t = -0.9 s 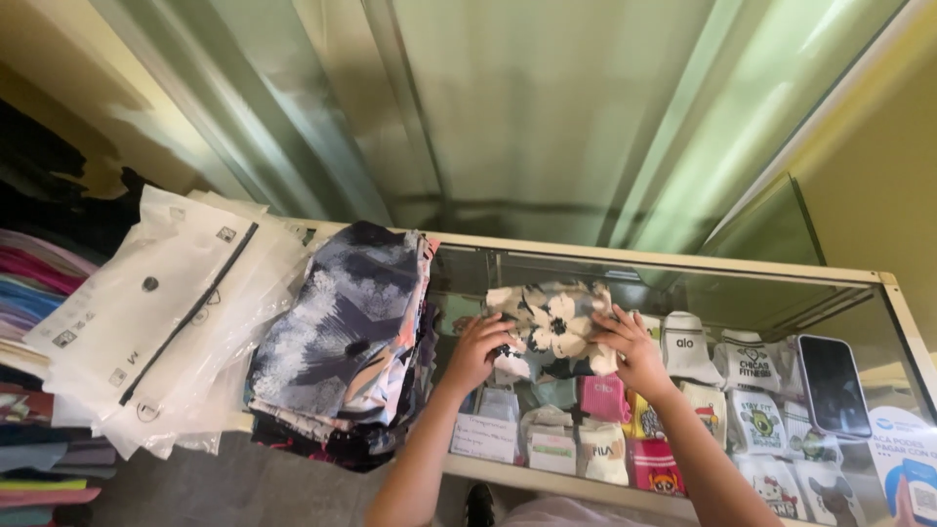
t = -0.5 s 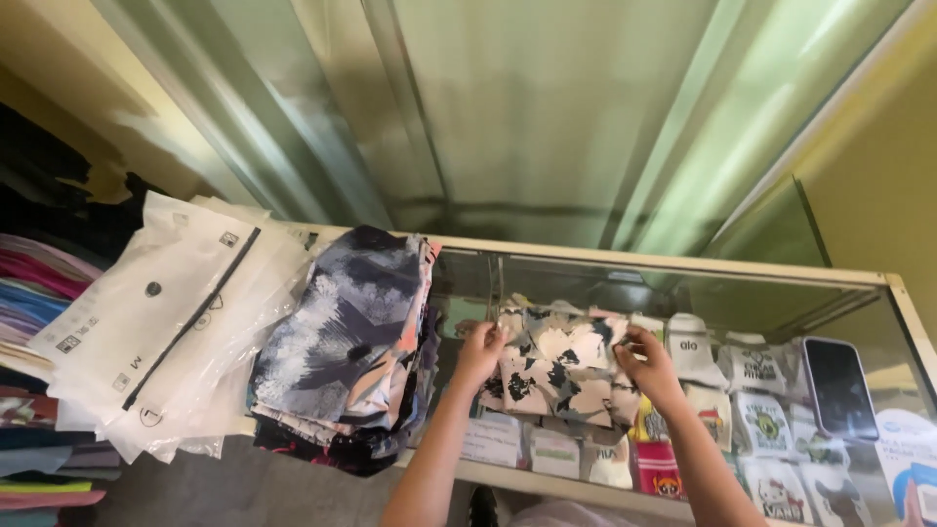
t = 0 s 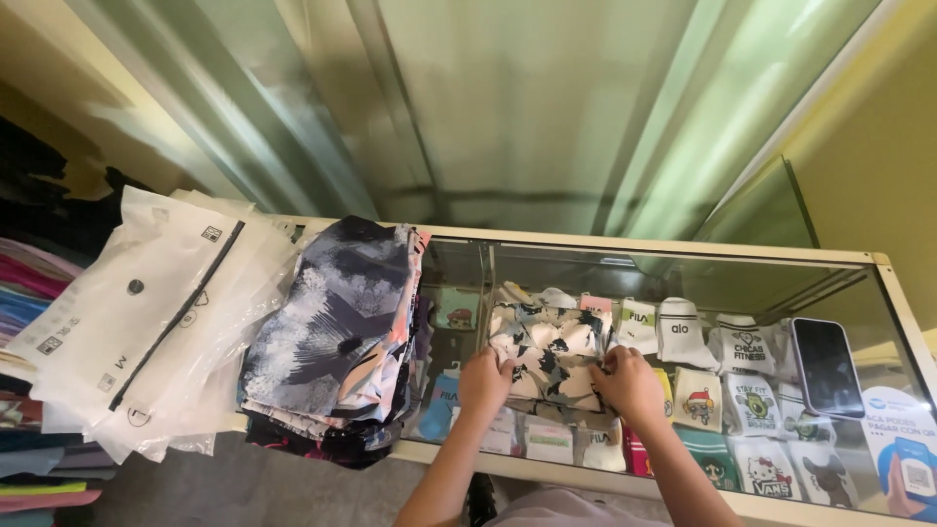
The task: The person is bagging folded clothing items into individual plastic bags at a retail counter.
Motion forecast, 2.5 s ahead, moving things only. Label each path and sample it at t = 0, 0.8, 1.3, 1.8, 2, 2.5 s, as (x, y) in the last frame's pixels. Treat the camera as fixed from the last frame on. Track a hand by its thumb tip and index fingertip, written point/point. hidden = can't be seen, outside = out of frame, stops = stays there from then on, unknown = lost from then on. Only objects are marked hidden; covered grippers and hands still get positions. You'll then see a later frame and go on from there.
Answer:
beige floral print garment: (548, 356) (557, 358) (559, 317) stops
left hand: (517, 365)/(500, 368) (539, 328)/(537, 310) (521, 357)/(526, 339) (601, 430)/(597, 415) (586, 411)/(581, 416) (501, 350)/(524, 351)
right hand: (584, 369)/(607, 366) (613, 378)/(613, 367) (621, 368)/(637, 359) (592, 370)/(602, 353) (583, 389)/(582, 365) (615, 400)/(591, 374)

